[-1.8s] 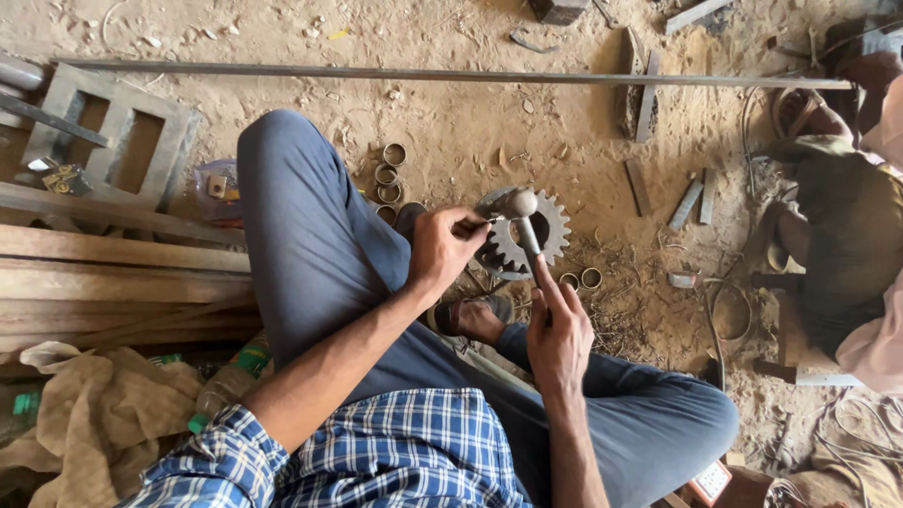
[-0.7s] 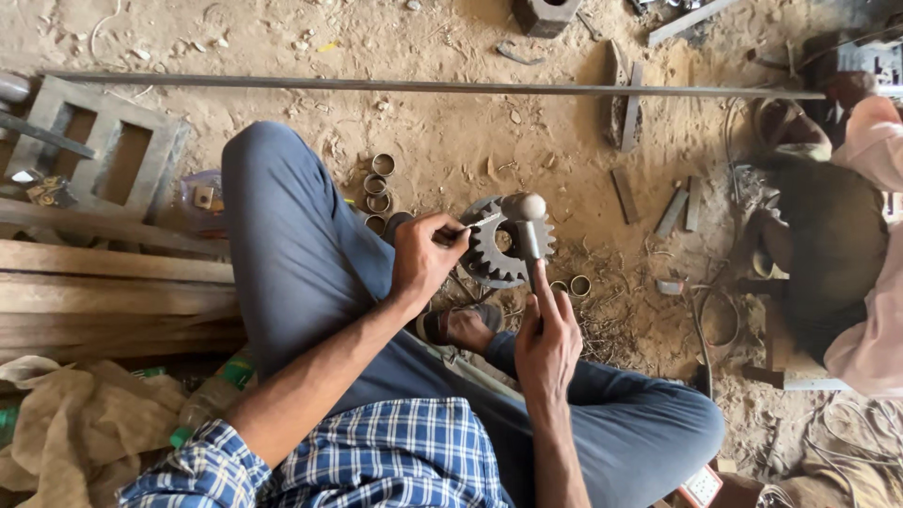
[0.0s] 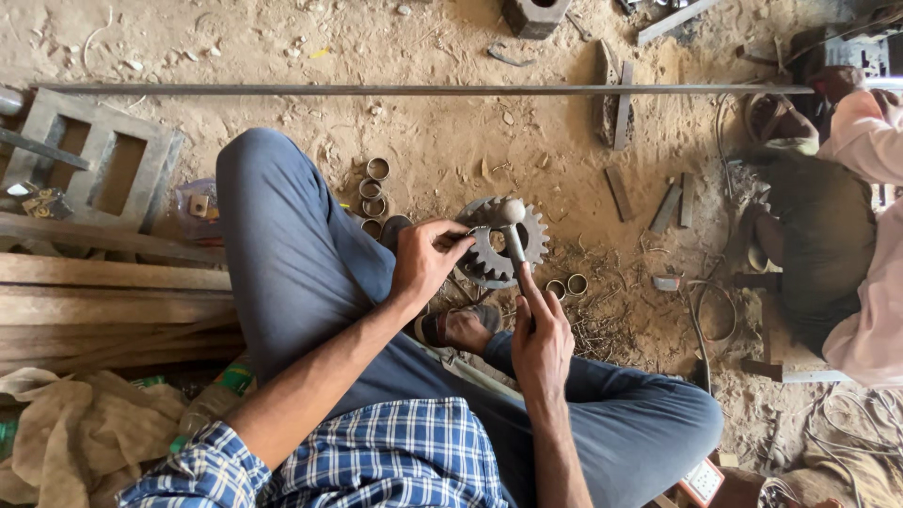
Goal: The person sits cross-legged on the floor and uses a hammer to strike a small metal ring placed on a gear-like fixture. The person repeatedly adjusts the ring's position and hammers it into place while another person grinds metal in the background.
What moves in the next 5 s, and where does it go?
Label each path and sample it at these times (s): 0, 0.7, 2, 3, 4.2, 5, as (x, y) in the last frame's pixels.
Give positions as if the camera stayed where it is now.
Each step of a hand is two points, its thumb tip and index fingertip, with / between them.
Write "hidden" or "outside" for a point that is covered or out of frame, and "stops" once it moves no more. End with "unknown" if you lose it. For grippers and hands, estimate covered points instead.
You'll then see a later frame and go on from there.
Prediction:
ball-peen hammer: (519, 262) (532, 261) (512, 259) (533, 251) (524, 255) (514, 260)
right hand: (523, 300)/(527, 265) (532, 303)/(542, 267) (518, 303)/(520, 262) (537, 290)/(542, 248) (529, 294)/(534, 255) (519, 298)/(523, 264)

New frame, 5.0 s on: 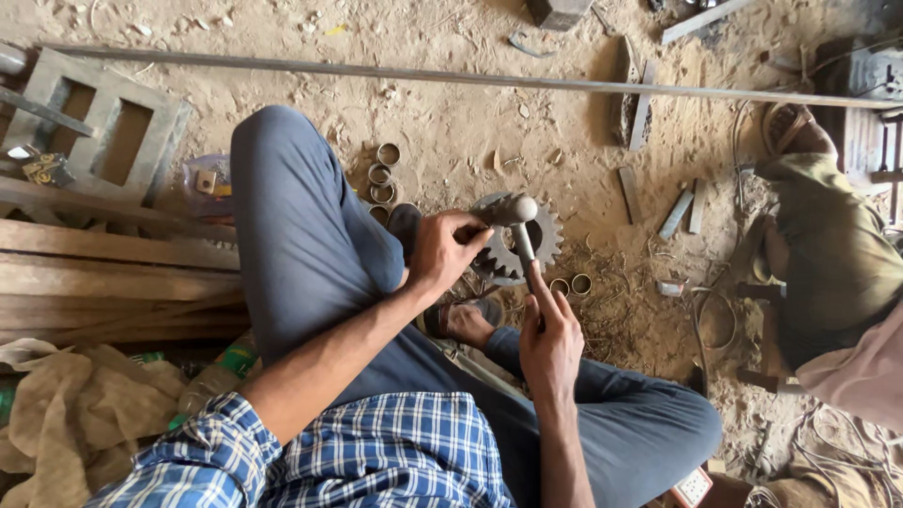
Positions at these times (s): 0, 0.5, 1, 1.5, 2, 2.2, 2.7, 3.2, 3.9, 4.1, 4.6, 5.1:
ball-peen hammer: (529, 260) (526, 262) (528, 259) (532, 264) (546, 261) (525, 262) (528, 259) (537, 256) (563, 277) (573, 283) stops
left hand: (489, 231)/(485, 225) (485, 230)/(481, 224) (485, 231)/(480, 228) (485, 232)/(479, 230) (487, 232)/(479, 231) (487, 235)/(482, 232) (487, 237)/(476, 236) (487, 236)/(474, 235) (482, 226)/(477, 221) (491, 212)/(490, 208) (497, 209)/(490, 186) (485, 213)/(471, 206)
right hand: (532, 299)/(538, 264) (530, 303)/(537, 263) (531, 298)/(541, 261) (534, 304)/(541, 270) (542, 300)/(556, 267) (532, 308)/(535, 264) (533, 303)/(539, 263) (541, 296)/(550, 257) (563, 314)/(573, 279) (570, 320)/(583, 285) (575, 322)/(588, 289) (573, 314)/(585, 282)

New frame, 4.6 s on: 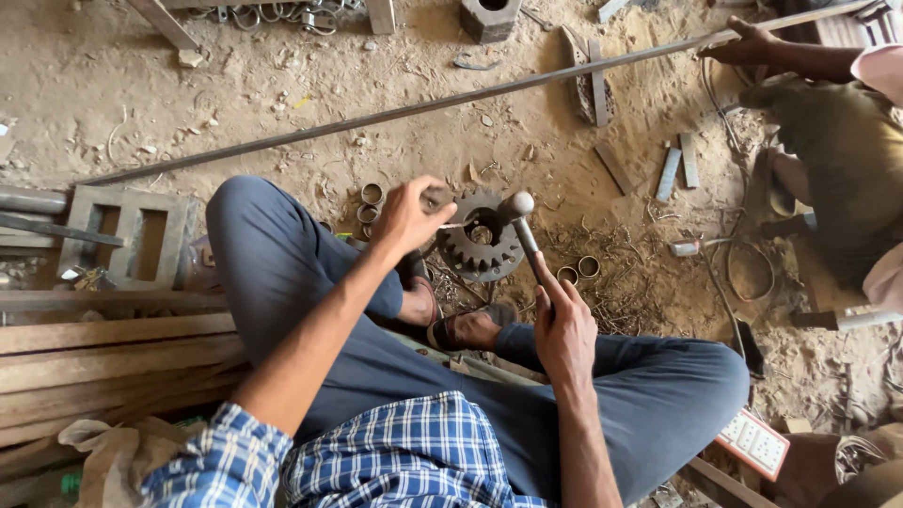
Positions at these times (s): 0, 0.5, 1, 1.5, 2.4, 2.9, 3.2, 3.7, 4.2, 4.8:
ball-peen hammer: (533, 254) (527, 251) (519, 248) (488, 242) (481, 241) (489, 238) (480, 250) stops
left hand: (451, 210)/(440, 191) (439, 216)/(427, 214) (434, 214)/(437, 215) (431, 210)/(432, 212) (431, 212)/(434, 217) (429, 209)/(435, 213) (430, 217)/(433, 219) (428, 214)/(431, 217) (431, 217)/(435, 219) (437, 217)/(441, 221)
right hand: (540, 291)/(542, 256) (536, 284)/(539, 251) (528, 281)/(530, 249) (501, 282)/(497, 242) (496, 278)/(491, 241) (504, 277)/(495, 241) (498, 289)/(491, 255) (503, 291)/(494, 253) (502, 290)/(502, 259) (497, 288)/(492, 251)

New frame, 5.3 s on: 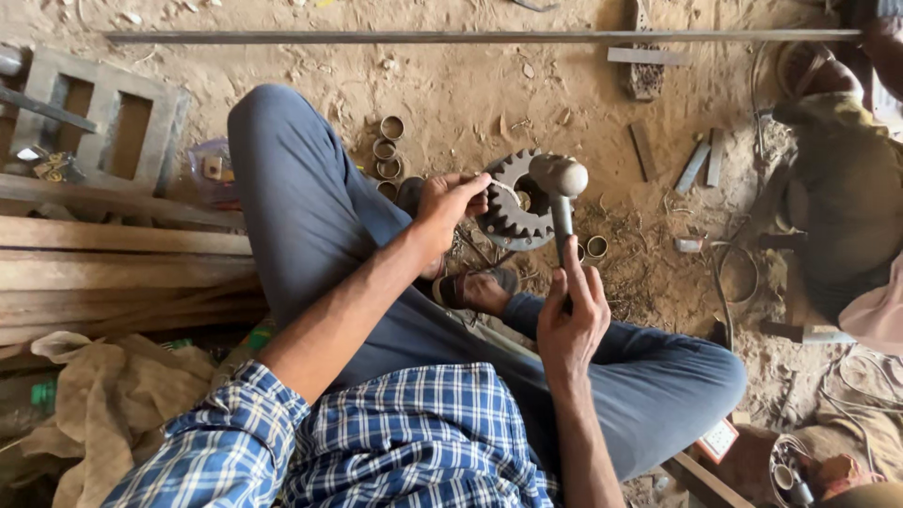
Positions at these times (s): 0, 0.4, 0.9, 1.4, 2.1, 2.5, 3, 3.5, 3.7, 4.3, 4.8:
ball-peen hammer: (564, 234) (540, 232) (555, 235) (564, 232) (554, 240) (566, 238) (571, 256) stops
small curved metal strip: (502, 186) (495, 183) (509, 192) (509, 193) (508, 199) (503, 203) (523, 235) (516, 251) (480, 240) (519, 235) (522, 221)
left hand: (485, 179)/(487, 182) (481, 179)/(479, 183) (485, 184)/(485, 186) (486, 185)/(481, 188) (488, 189)/(491, 189) (484, 184)/(486, 187) (511, 247)/(517, 219) (482, 246)/(488, 237) (467, 229)/(475, 215) (507, 228)/(515, 215) (509, 219)/(525, 205)
right hand: (564, 271)/(577, 237) (544, 274)/(550, 237) (556, 274)/(566, 238) (564, 269)/(577, 233) (557, 276)/(568, 242) (586, 276)/(580, 239) (551, 261)/(557, 229) (545, 263)/(554, 251) (551, 269)/(568, 239) (543, 268)/(568, 235) (530, 259)/(538, 248)

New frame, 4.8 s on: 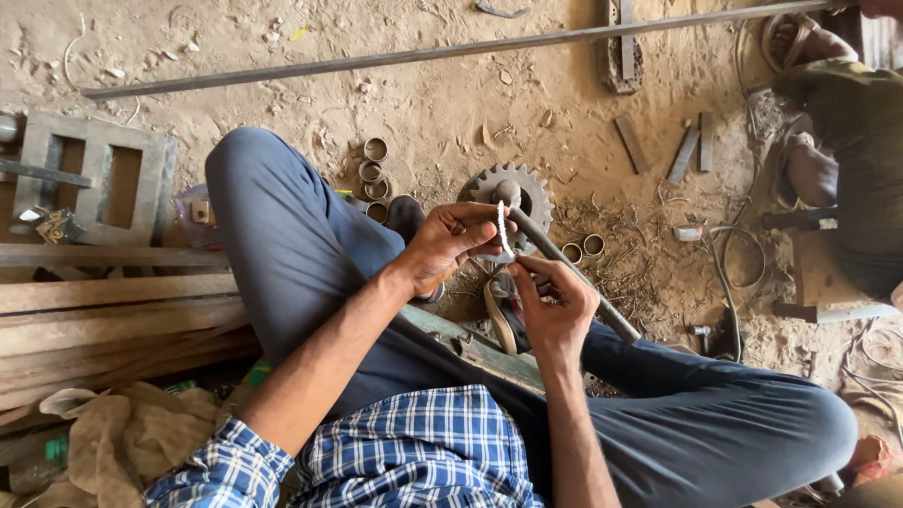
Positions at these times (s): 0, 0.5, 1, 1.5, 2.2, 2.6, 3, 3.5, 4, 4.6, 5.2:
ball-peen hammer: (559, 260) (544, 255) (531, 244) (552, 236) (523, 227) (563, 218) (527, 226) (554, 222) (535, 230) (520, 230) (516, 243)
small curved metal strip: (504, 231) (459, 207) (470, 202) (482, 198) (478, 208) (481, 198) (482, 205) (484, 199) (484, 202) (479, 209) (475, 216)
left hand: (491, 231)/(506, 214) (451, 203)/(460, 192) (454, 203)/(451, 183) (474, 215)/(463, 195) (471, 218)/(462, 207) (470, 215)/(460, 206) (475, 219)/(466, 210) (474, 216)/(455, 206) stops
right hand: (515, 268)/(523, 256) (552, 274)/(571, 243) (538, 282)/(558, 237) (558, 282)/(569, 246) (537, 269)/(537, 229) (559, 265)/(574, 227) (537, 272)/(538, 231) (551, 269)/(562, 231) (539, 271)/(548, 235) (531, 275)/(533, 237) (530, 288)/(531, 251)

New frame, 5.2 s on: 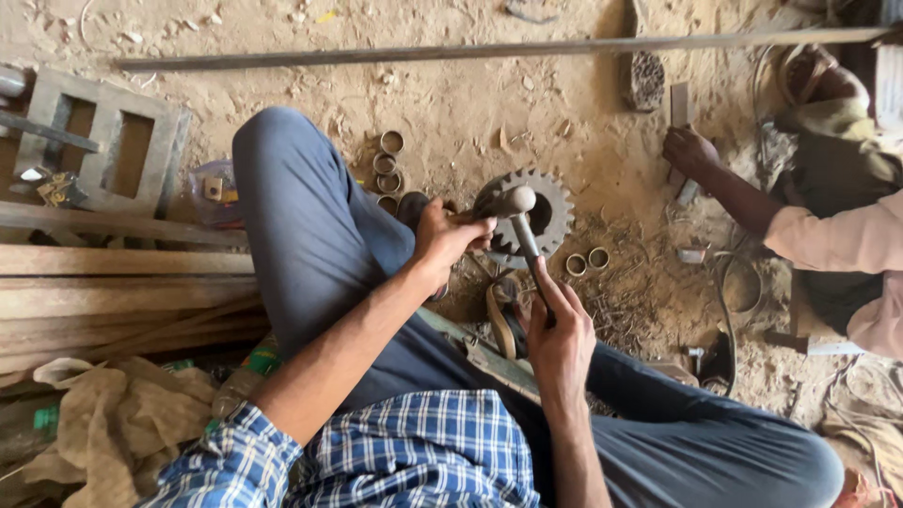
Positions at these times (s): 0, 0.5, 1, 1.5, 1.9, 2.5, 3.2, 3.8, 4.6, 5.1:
ball-peen hammer: (531, 253) (555, 266) (584, 266) stops
small curved metal strip: (490, 222) (502, 193) (553, 263) (553, 256) stops
left hand: (488, 222)/(464, 211) (494, 217)/(492, 200) (534, 265)/(544, 256) (544, 260)/(550, 248) (546, 259)/(550, 245) (545, 262)/(547, 248) (543, 262)/(543, 243) stops
right hand: (541, 298)/(546, 262) (565, 310)/(573, 269) (569, 282)/(584, 255) (569, 282)/(585, 258) (569, 281)/(581, 264) stops

